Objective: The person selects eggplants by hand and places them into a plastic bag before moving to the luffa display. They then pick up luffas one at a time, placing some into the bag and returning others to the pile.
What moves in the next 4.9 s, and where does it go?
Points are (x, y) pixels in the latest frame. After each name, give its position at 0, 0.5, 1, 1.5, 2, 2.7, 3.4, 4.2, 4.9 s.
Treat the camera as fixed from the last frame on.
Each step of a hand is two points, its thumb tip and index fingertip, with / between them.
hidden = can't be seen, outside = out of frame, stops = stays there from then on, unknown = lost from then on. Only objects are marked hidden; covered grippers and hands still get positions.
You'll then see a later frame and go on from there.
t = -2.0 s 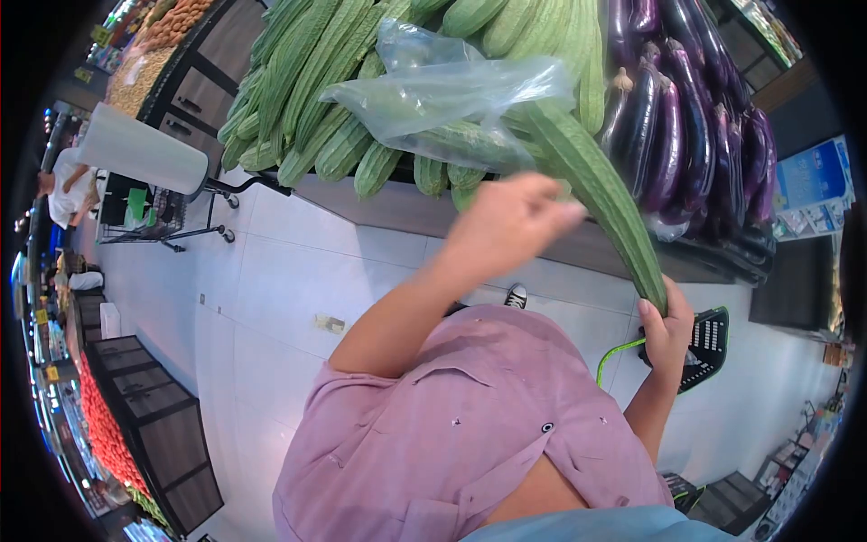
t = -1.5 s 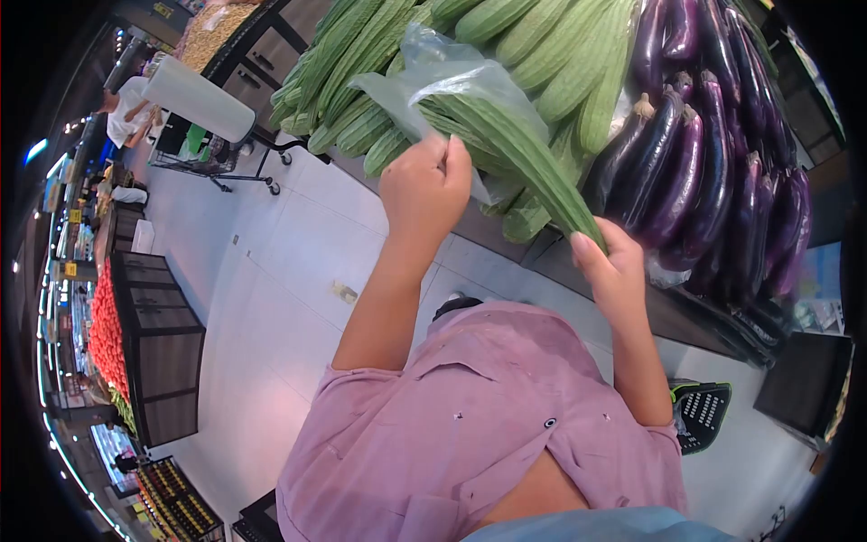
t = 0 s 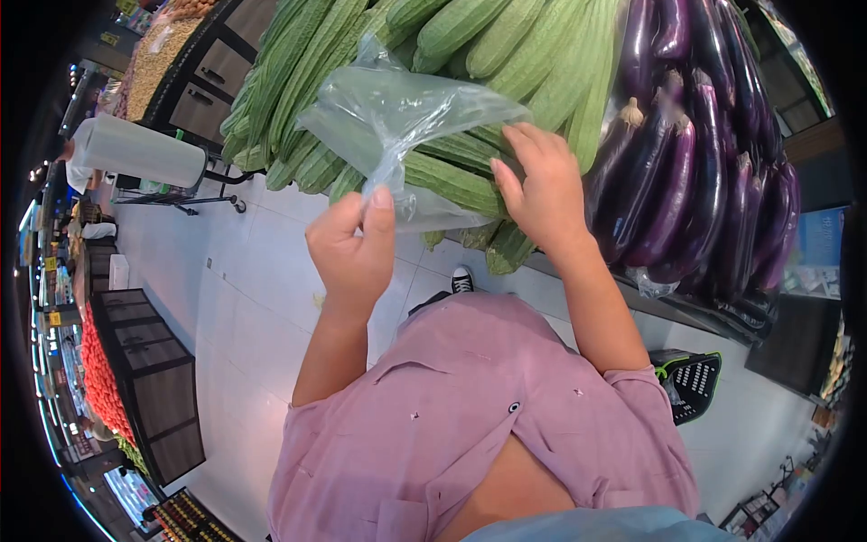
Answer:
clear plastic bag: (400, 133) (403, 125) (417, 117) (421, 131) (427, 132) (427, 132) (427, 132) (457, 139) (466, 137)
curved green luffa: (416, 11) (416, 11) (416, 11) (416, 11) (416, 11) outside (638, 179) (592, 230) (452, 161)
left hand: (388, 194)/(369, 241) (411, 204)/(393, 236) (429, 223)/(408, 249) (428, 243)/(424, 245) (348, 56)/(330, 41) outside (551, 134)/(617, 106) (446, 117)/(427, 86) (447, 105)/(420, 125)
right hand: (500, 167)/(514, 127) (510, 59)/(522, 68) (583, 76)/(618, 69) (556, 72)/(617, 62) (583, 165)/(605, 126) (599, 276)/(597, 256) (659, 260)/(746, 229) (621, 327)/(634, 284) (480, 203)/(502, 177)

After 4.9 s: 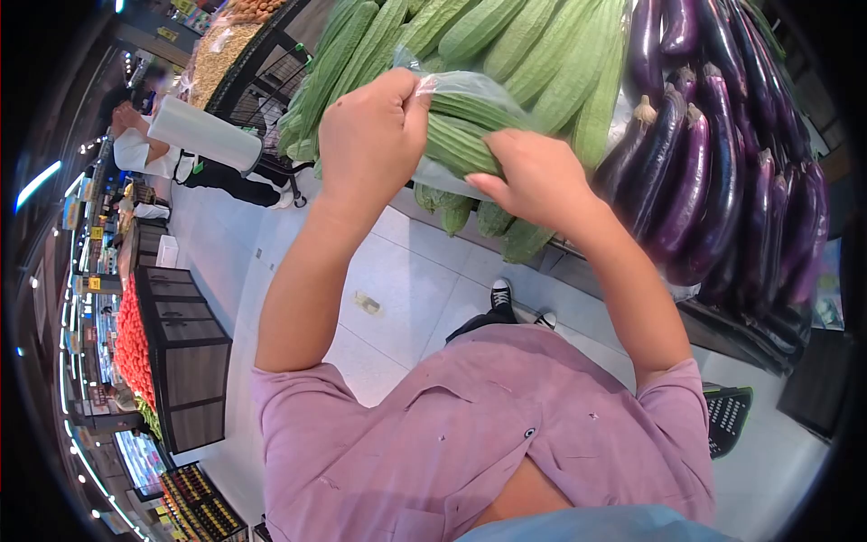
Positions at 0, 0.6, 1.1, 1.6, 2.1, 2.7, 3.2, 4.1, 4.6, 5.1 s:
clear plastic bag: (461, 119) (455, 100) (462, 103) (469, 116) (481, 110) (458, 98) (458, 98) (458, 98) (458, 98) (451, 120)
curved green luffa: (461, 146) (434, 131) (451, 131) (466, 131) (478, 126) (472, 122) (472, 122) (472, 122) hidden hidden
tapered green luffa: (481, 27) (481, 27) (481, 27) (481, 27) (481, 27) (481, 27) outside (605, 35) (605, 194) (554, 187)
left hand: (429, 87)/(411, 104) (436, 55)/(413, 73) (458, 52)/(419, 74) (455, 51)/(417, 70) (447, 82)/(433, 72) (329, 31)/(321, 6) (496, 48)/(467, 6) (468, 4)/outside (550, 145)/(601, 147) (431, 60)/(422, 47)
right hand: (477, 178)/(501, 158) (440, 156)/(452, 131) (482, 168)/(487, 132) (516, 208)/(518, 176) (520, 210)/(521, 175) (567, 235)/(575, 211) (570, 246)/(569, 235) (647, 250)/(675, 221) (633, 253)/(661, 212) (623, 252)/(633, 219)

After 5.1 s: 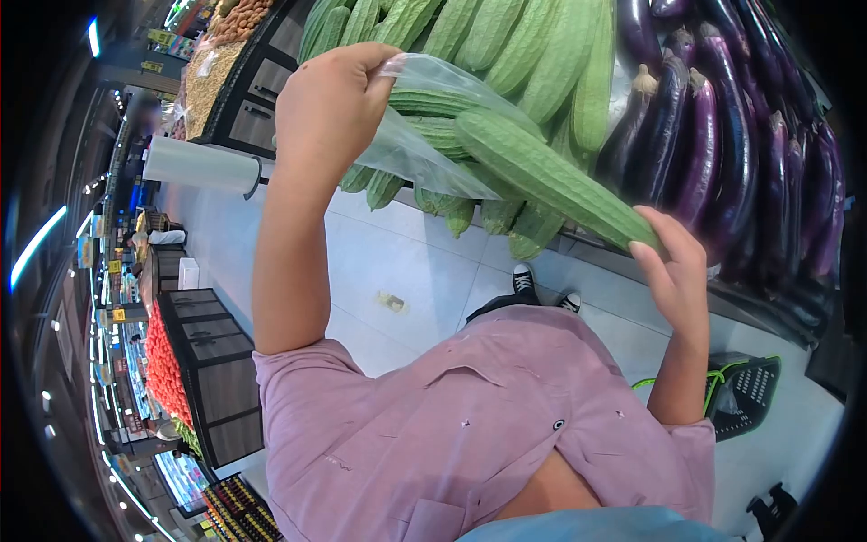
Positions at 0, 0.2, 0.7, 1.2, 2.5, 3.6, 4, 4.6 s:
clear plastic bag: (431, 125) (435, 126) (427, 141) (438, 135) (451, 136) stops
tapered green luffa: (555, 179) (489, 138) (419, 105) (442, 108) hidden hidden hidden hidden
dark green ridged luffa: (315, 59) (315, 59) (315, 59) (315, 59) (315, 59) (318, 62) (303, 61) (226, 117)
left hand: (395, 66)/(386, 53) (412, 57)/(401, 51) (411, 67)/(402, 69) (410, 70)/(406, 65) (311, 125)/(302, 106) (313, 101)/(298, 98) (298, 97)/(286, 96) (168, 119)/(188, 66)
right hand: (634, 246)/(642, 208) (575, 193)/(580, 162) (432, 115)/(457, 108) (493, 154)/(494, 113) (572, 218)/(570, 204) (566, 226)/(576, 203) (575, 228)/(584, 201) (586, 217)/(590, 197)

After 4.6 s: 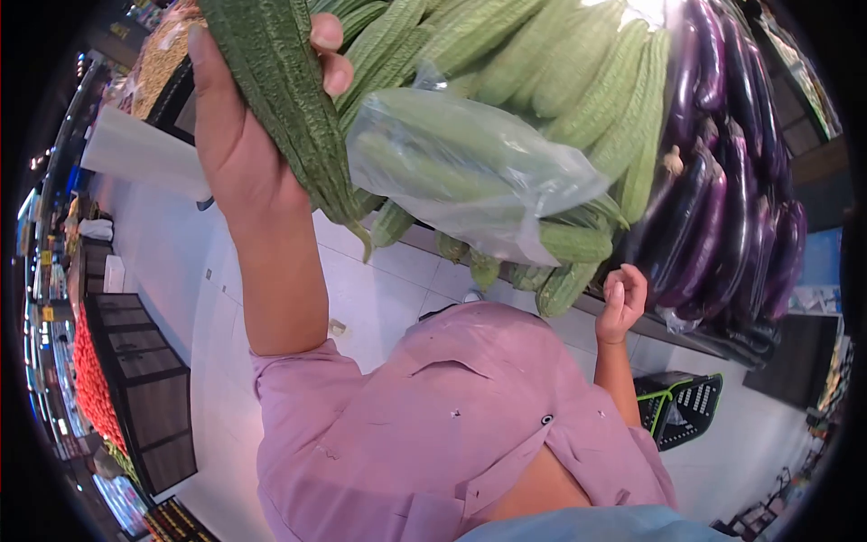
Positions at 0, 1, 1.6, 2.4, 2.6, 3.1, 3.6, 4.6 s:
clear plastic bag: (467, 169) (467, 169) (458, 159) (451, 161) (457, 161) (479, 134) (461, 150) (452, 161)
dark green ridged luffa: (278, 88) (756, 269) (643, 254) (552, 138) (551, 136) (610, 178) hidden hidden
left hand: (168, 50)/outside (613, 225)/(670, 170) (614, 139)/(595, 118) (618, 132)/(594, 111) (617, 130)/(588, 112) (635, 120)/(602, 107) (472, 259)/(420, 166) (470, 268)/(392, 224)
right hand: (618, 283)/(623, 265) (715, 363)/(706, 318) (652, 313)/(665, 267) (574, 158)/(585, 148) (569, 159)/(580, 141) (492, 241)/(524, 235) (541, 192)/(540, 222) (502, 294)/(510, 298)

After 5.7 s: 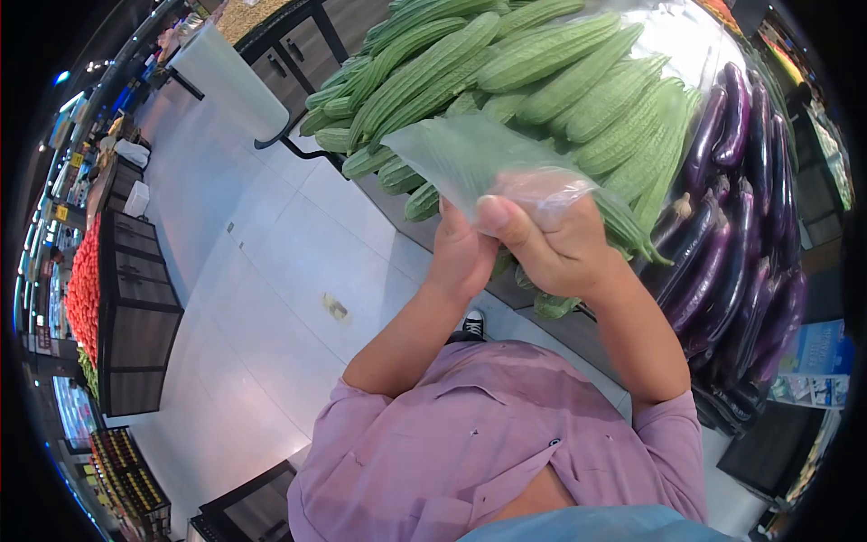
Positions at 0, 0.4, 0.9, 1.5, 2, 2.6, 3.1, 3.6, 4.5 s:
clear plastic bag: (481, 163) (447, 169) (471, 144) (471, 142) (475, 148) (483, 154) (474, 145) (475, 136) (498, 131)
curved dark green luffa: (404, 49) (404, 49) (404, 49) (404, 49) (404, 49) (404, 49) (404, 49) (408, 40) (384, 3)
left hand: (445, 186)/(483, 167) (454, 198)/(503, 182) unknown
right hand: (485, 215)/(505, 236) (431, 249)/(476, 260) (415, 224)/(443, 225) (422, 181)/(450, 209) (532, 168)/(512, 192) (541, 178)/(522, 198) (549, 185)/(529, 203) (550, 202)/(542, 208) (617, 205)/(620, 169)

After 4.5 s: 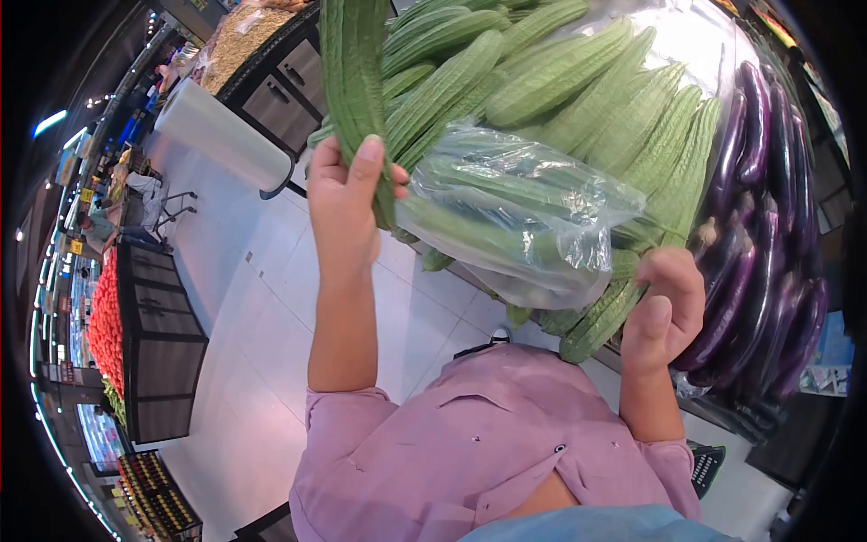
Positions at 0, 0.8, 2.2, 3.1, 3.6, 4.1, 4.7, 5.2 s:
clear plastic bag: (515, 214) (515, 214) (608, 246) (597, 221) (519, 243) (509, 234) (550, 217) (494, 233)
curved dark green luffa: (355, 88) (724, 249) (686, 296) hidden hidden hidden hidden hidden
left hand: (368, 139)/(372, 136) (630, 268)/(641, 205) (623, 235)/(621, 222) (631, 241)/(624, 236) (627, 253)/(621, 252) (624, 251)/(619, 251) (632, 253)/(624, 249) (620, 301)/(621, 286)
right hand: (646, 302)/(651, 247) (715, 341)/(723, 299) (578, 230)/(577, 216) (576, 297)/(587, 262) (580, 296)/(590, 260) (592, 320)/(606, 280) (622, 314)/(635, 284) (573, 321)/(575, 291)

